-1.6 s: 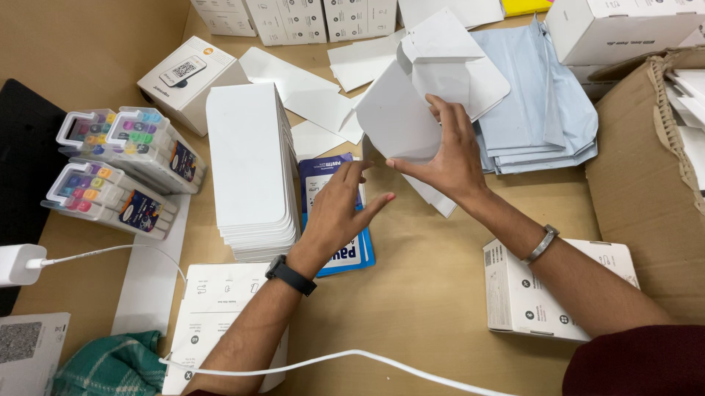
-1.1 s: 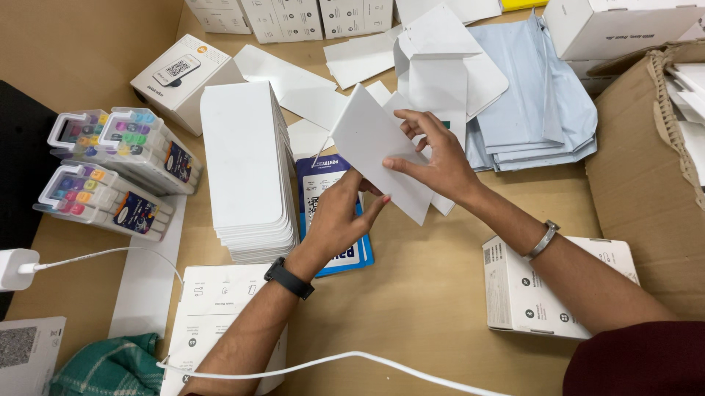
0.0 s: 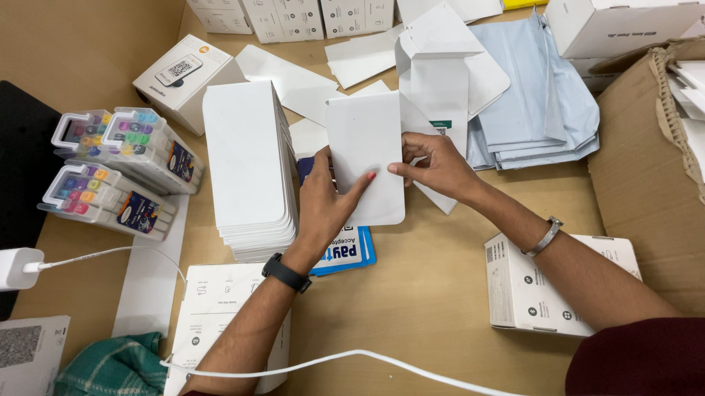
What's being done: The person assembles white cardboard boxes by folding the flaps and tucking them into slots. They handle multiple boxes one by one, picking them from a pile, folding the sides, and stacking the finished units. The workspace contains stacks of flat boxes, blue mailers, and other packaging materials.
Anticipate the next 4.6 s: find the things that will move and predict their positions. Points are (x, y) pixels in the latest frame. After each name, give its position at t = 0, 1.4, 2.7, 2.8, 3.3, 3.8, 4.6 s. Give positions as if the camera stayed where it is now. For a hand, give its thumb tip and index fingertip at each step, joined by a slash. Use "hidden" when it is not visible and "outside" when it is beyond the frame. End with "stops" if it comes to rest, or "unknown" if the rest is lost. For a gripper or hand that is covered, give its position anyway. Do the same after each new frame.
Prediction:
white folded card stand: (366, 157) (362, 164) (255, 144) (254, 146) (245, 148) stops
white folded card stand: (424, 157) (424, 157) (424, 157) (424, 157) (414, 150) (410, 139) (404, 136)
left hand: (374, 175)/(337, 151) (395, 202)/(328, 138) (302, 153)/(220, 131) (294, 157)/(219, 131) (305, 159)/(275, 115) (319, 155)/(294, 119) (331, 164)/(318, 138)
right hand: (389, 167)/(386, 157) (384, 183)/(380, 175) (404, 134)/(393, 136) (408, 135)/(403, 132) (403, 168)/(435, 120) (403, 177)/(435, 113) (402, 173)/(434, 111)

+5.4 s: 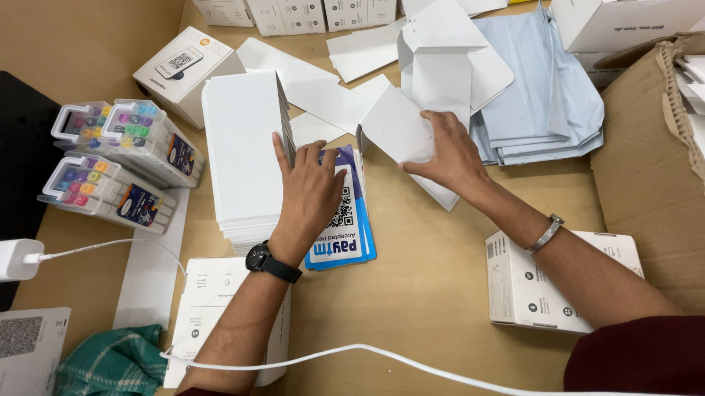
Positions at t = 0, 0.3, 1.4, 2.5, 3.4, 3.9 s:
white folded card stand: (404, 132) (403, 130) (367, 186) (362, 145) (252, 138) (240, 147)
white folded card stand: (436, 189) (436, 189) (436, 189) (436, 189) (416, 149) (404, 135)
left hand: (342, 171)/(334, 154) (342, 171)/(335, 154) (360, 186)/(366, 161) (386, 194)/(313, 116) (298, 153)/(215, 124) (323, 156)/(308, 118)
right hand: (404, 169)/(428, 112) (404, 168)/(429, 109) (379, 179)/(378, 167) (392, 155)/(375, 149) (413, 153)/(432, 118) (406, 183)/(433, 108)

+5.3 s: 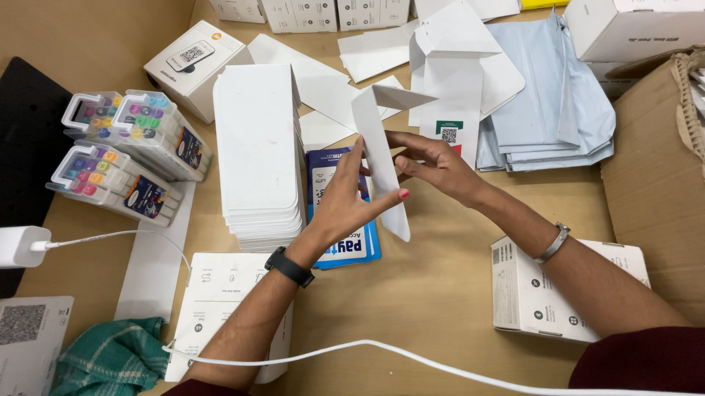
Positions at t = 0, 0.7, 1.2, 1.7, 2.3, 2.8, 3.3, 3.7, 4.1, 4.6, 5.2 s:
white folded card stand: (381, 163) (309, 97) (282, 127) (281, 128) (283, 128) (272, 131) (268, 133) stops
left hand: (406, 198)/(362, 135) (341, 152)/(288, 103) (318, 150)/(271, 117) (321, 153)/(271, 118) (321, 153)/(276, 117) (312, 149)/(264, 119) (310, 148)/(278, 115) (322, 151)/(305, 120) (323, 153)/(309, 123) (324, 153)/(314, 124) (326, 154)/(318, 129)
right hand: (399, 163)/(381, 137) (429, 164)/(398, 143) (417, 160)/(400, 147) (422, 158)/(401, 152) (428, 159)/(404, 161) (449, 159)/(430, 170) (440, 146)/(423, 157) (425, 161)/(422, 143) (425, 161)/(431, 130) (424, 175)/(437, 133) (427, 189)/(435, 132)

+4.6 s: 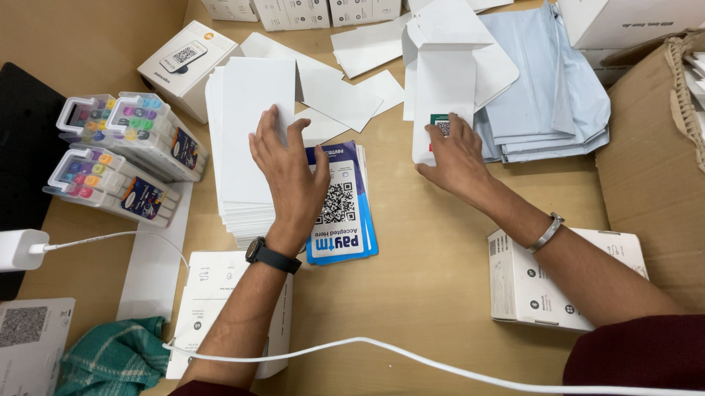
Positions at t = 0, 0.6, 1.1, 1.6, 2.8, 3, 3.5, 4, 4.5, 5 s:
white folded card stand with QR sticker: (445, 97) (444, 99) (438, 99) (439, 100) (424, 109) (420, 110) (413, 112) (382, 118) (369, 122) (329, 152)
left hand: (317, 150)/(305, 122) (319, 152)/(309, 126) (319, 153)/(309, 126) (318, 153)/(305, 125) (320, 156)/(312, 132) (322, 157)/(313, 131) (323, 159)/(313, 132) (328, 149)/(311, 119) (359, 157)/(323, 113) (344, 157)/(358, 133)
right hand: (419, 170)/(431, 128) (422, 184)/(429, 126) (414, 172)/(432, 118) (434, 170)/(460, 110) (425, 166)/(445, 112) (423, 171)/(439, 112) (415, 157)/(445, 110) (415, 131)/(406, 133) (400, 144)/(385, 140) (385, 181)/(380, 185)

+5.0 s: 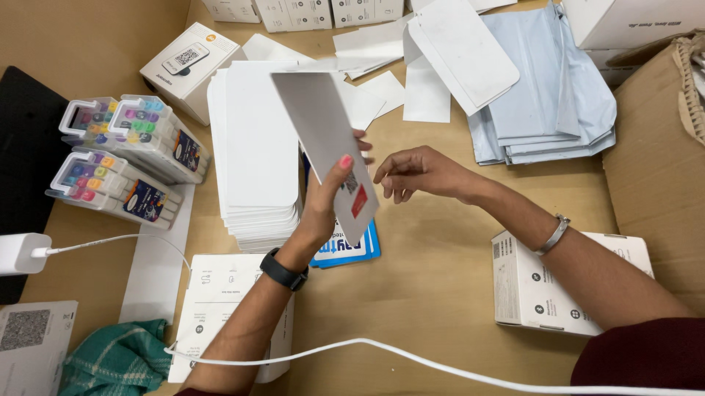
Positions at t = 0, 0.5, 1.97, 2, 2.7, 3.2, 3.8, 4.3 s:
white folded card stand with QR sticker: (331, 152) (242, 108) (250, 129) (249, 129) (241, 129) stops
white folded card stand with QR sticker: (464, 54) (464, 54) (460, 52) (460, 52) (418, 95) (416, 94) (417, 91) (403, 82)
left hand: (345, 156)/(359, 133) (293, 123)/(198, 89) (301, 131)/(226, 102) (299, 131)/(224, 102) (285, 130)/(212, 114) (296, 136)/(256, 100) (304, 143)/(285, 113) (308, 144)/(292, 114)
right hand: (387, 181)/(382, 185) (459, 113)/(461, 92) (467, 120)/(492, 74) (468, 120)/(492, 74) (448, 164)/(456, 104) (439, 165)/(456, 102) (443, 157)/(457, 92) (443, 142)/(452, 74)

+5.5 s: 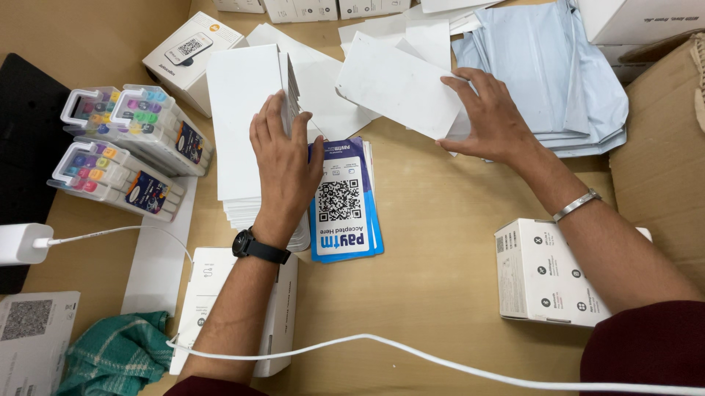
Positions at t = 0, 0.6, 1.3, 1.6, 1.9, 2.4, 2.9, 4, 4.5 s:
white folded card stand with QR sticker: (401, 88) (407, 56) (326, 106) (324, 87) (286, 66) (240, 108) (241, 112) (245, 126) (245, 126)
white folded card stand with QR sticker: (446, 132) (446, 132) (446, 132) (446, 132) (446, 132) (414, 92) (407, 99) (371, 141) (344, 144)
left hand: (320, 140)/(308, 116) (330, 134)/(312, 109) (350, 144)/(329, 107) (365, 164)/(306, 82) (323, 133)/(247, 73) (289, 131)/(221, 108) (289, 128)/(222, 103) (366, 163)/(330, 130) (381, 168)/(357, 158)
right hand: (442, 147)/(447, 78) (436, 125)/(446, 65) (384, 177)/(362, 179) (387, 162)/(371, 150) (403, 143)/(401, 86) (430, 153)/(450, 91) (428, 148)/(454, 100) (408, 125)/(409, 118) (393, 152)/(393, 150)

